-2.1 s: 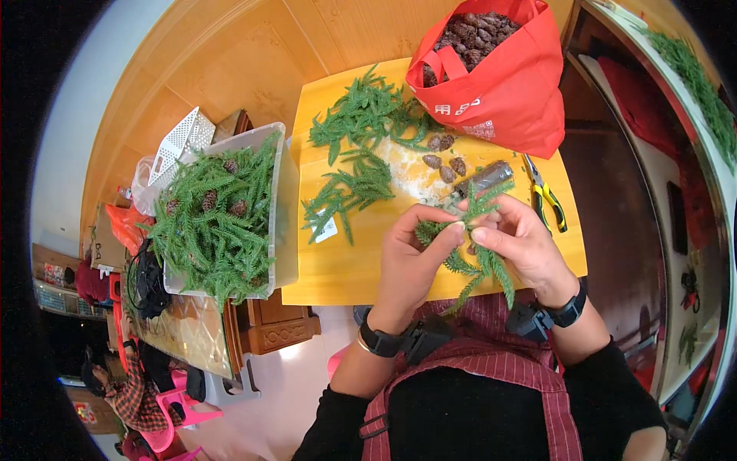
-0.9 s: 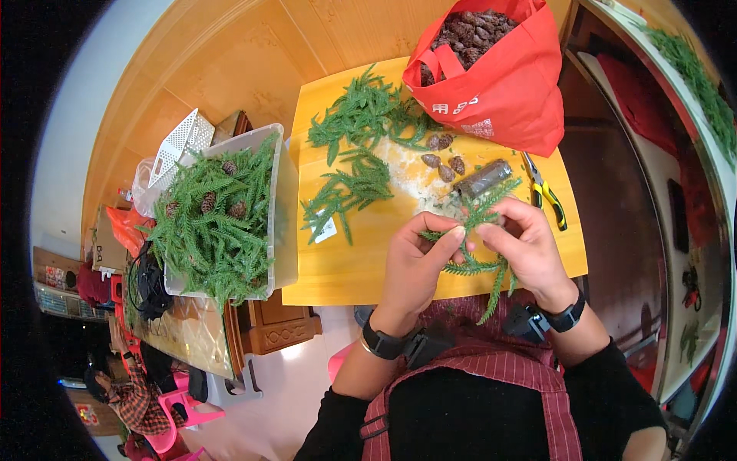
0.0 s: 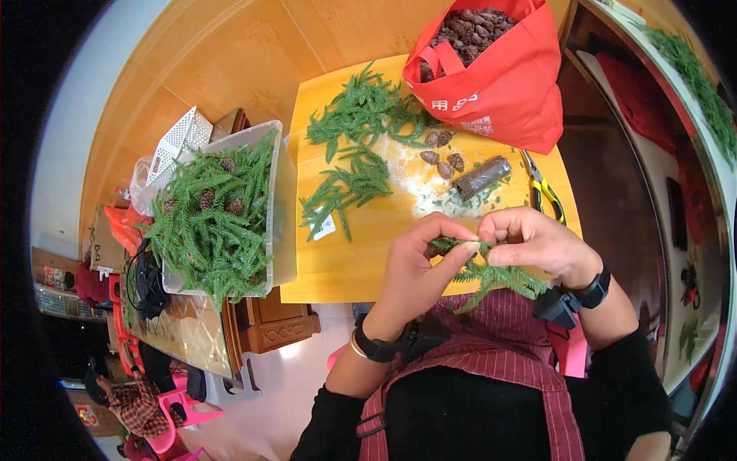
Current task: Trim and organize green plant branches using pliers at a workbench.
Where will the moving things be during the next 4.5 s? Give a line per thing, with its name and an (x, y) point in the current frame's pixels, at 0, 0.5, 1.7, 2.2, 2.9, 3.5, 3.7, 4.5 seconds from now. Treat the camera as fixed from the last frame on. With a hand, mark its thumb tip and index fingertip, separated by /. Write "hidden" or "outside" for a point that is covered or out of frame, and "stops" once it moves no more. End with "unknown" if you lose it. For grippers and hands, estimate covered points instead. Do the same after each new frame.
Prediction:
green pine sprig: (484, 260) (489, 267) (462, 243) (472, 240) (476, 246) (483, 255) stops
left hand: (470, 248)/(468, 240) (472, 256)/(472, 249) (454, 237)/(451, 232) (460, 245)/(457, 235) (464, 237)/(465, 230) (465, 247)/(463, 242) (471, 251)/(469, 245) (470, 250)/(469, 242)
right hand: (489, 255)/(489, 253) (488, 275)/(493, 258) (478, 232)/(494, 226) (484, 240)/(475, 227) (493, 244)/(492, 232) (498, 236)/(485, 238) (499, 256)/(490, 253) (491, 256)/(494, 247)

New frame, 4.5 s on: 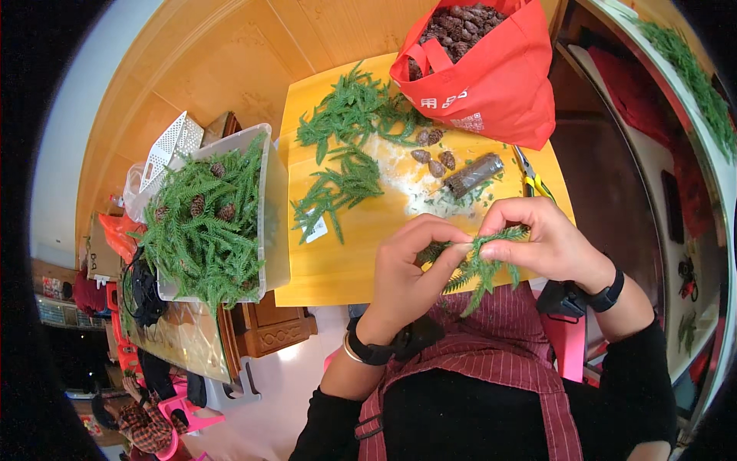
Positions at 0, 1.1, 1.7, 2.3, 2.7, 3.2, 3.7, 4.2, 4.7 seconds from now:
green pine sprig: (478, 256) (481, 244) (482, 241) (483, 242) (484, 222) (480, 216) (460, 193) (461, 206) (458, 201)
left hand: (463, 250)/(461, 242) (454, 232)/(454, 225) (463, 240)/(455, 227) (459, 235)/(454, 228) (470, 257)/(459, 205) (449, 242)/(454, 213) (443, 218)/(452, 219) (452, 229)/(446, 219) (452, 232)/(443, 223)
right hand: (484, 255)/(487, 246) (494, 242)/(482, 231) (502, 218)/(481, 218) (475, 237)/(467, 221) (485, 215)/(473, 199) (480, 216)/(472, 202) (478, 233)/(480, 230) (480, 243)/(481, 234) (477, 247)/(478, 239)

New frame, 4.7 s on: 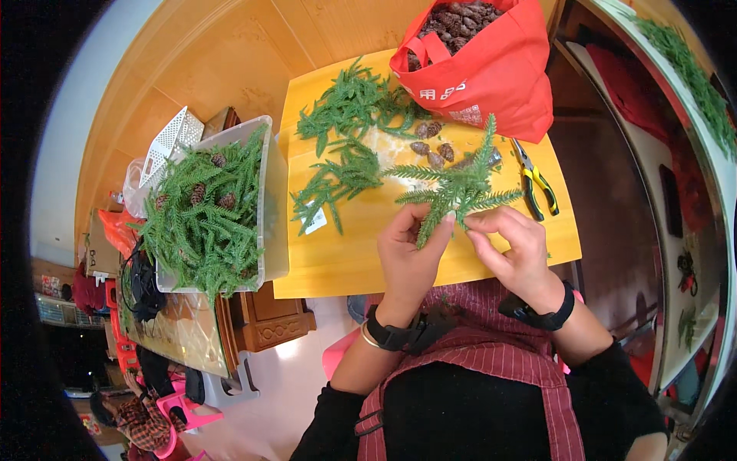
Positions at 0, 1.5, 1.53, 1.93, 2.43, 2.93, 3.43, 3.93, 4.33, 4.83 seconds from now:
green pine sprig: (456, 189) (460, 205) (460, 208) (479, 223) (478, 224) (482, 225) (473, 220) (442, 180) (433, 169) (444, 177)
yellow and black needle-nose pliers: (530, 174) (532, 182) (530, 184) (514, 250) (504, 245) (505, 246) (507, 246) (505, 243) (508, 239) (504, 243)
left hand: (450, 219)/(441, 211) (443, 230)/(431, 221) (441, 229)/(431, 219) (436, 226)/(437, 214) (436, 226)/(440, 214) (434, 223)/(443, 213) (430, 224)/(440, 210) (438, 215)/(435, 202) stops
right hand: (476, 234)/(476, 225) (551, 203)/(546, 199) (553, 213)/(545, 207) (527, 284)/(511, 269) (525, 295)/(500, 263) (522, 291)/(511, 276) (522, 294)/(525, 283) (520, 289)/(532, 279) (524, 285)/(518, 265) (513, 292)/(508, 265)

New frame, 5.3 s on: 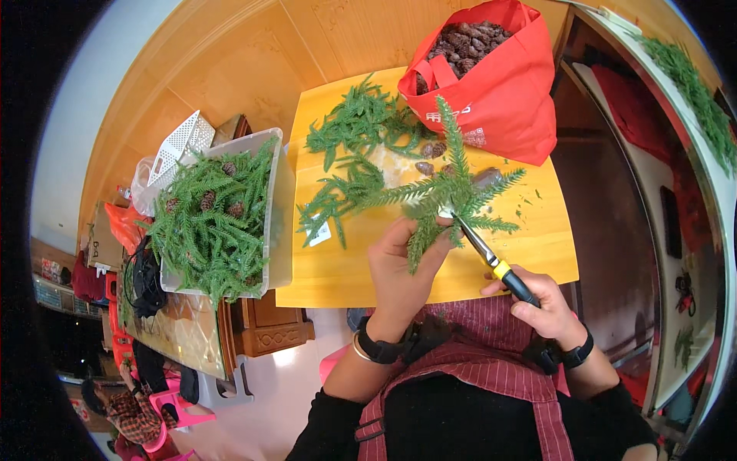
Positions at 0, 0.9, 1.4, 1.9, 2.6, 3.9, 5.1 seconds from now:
left hand: (447, 239)/(444, 223) (446, 232)/(446, 219) (453, 234)/(451, 220) (450, 231)/(450, 219) (442, 223)/(442, 213) (446, 229)/(450, 225) (447, 230)/(447, 223)
right hand: (513, 311)/(493, 290) (515, 303)/(508, 291) (520, 309)/(498, 289) (510, 300)/(503, 290) (516, 306)/(493, 284) (510, 301)/(512, 295) (508, 304)/(506, 298)

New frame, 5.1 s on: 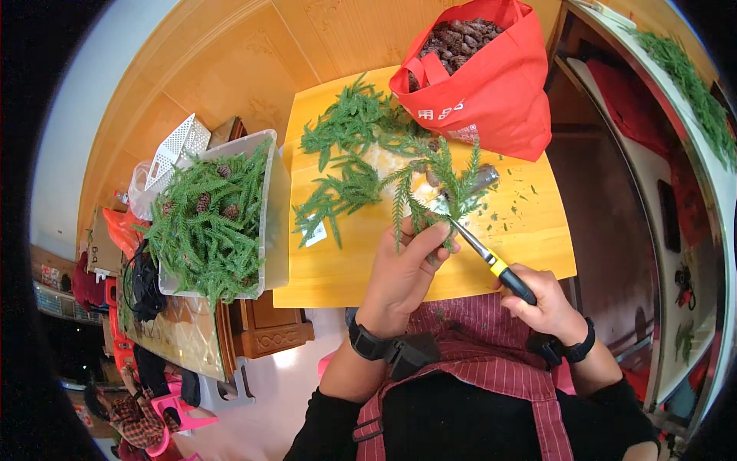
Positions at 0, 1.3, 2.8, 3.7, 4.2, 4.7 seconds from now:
green pine sprig: (439, 188) (426, 200) (416, 225) (425, 218) (432, 221) (440, 226)
left hand: (440, 227)/(440, 220) (426, 244)/(428, 199) (428, 244)/(414, 236) (422, 241)/(415, 231) (435, 256)/(430, 245) (438, 262)/(437, 251)
right hand: (504, 301)/(502, 295) (540, 275)/(533, 309) (511, 308)/(499, 301) (513, 300)/(510, 285) (518, 295)/(517, 287) (514, 303)/(517, 282)

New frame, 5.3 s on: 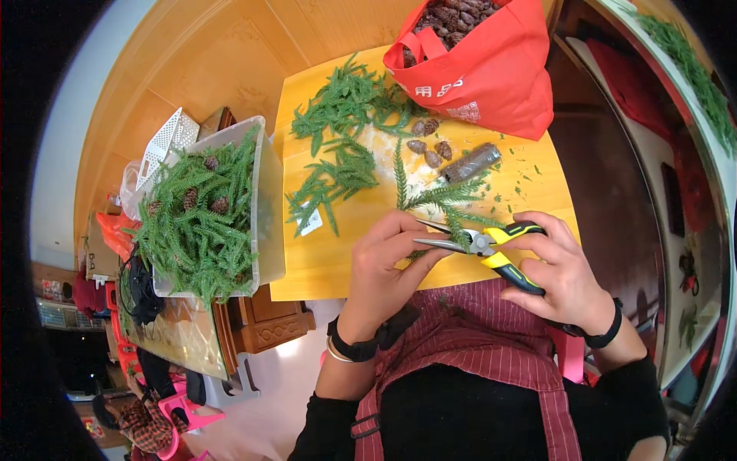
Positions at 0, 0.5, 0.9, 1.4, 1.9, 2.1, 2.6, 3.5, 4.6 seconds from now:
green pine sprig: (438, 211) (436, 214) (432, 218) (427, 216) (425, 217) (420, 222) (410, 239) (440, 239) (447, 240)
yellow and black needle-nose pliers: (492, 248) (486, 253) (483, 256) (485, 259) (479, 253) (470, 251) (452, 254) (479, 211) (503, 177)
left hand: (440, 253)/(439, 241) (438, 258)/(437, 247) (437, 260)/(436, 249) (434, 262)/(431, 253) (431, 260)/(428, 252) (425, 260)/(423, 250) (417, 260)/(413, 252) (435, 266)/(435, 251) (447, 271)/(453, 244)
right hand: (508, 297)/(520, 270) (504, 293)/(511, 271) (506, 296)/(509, 275) (510, 294)/(513, 277) (508, 290)/(508, 267) (502, 283)/(502, 263) (481, 281)/(486, 268) (464, 257)/(480, 251) (484, 246)/(511, 245)

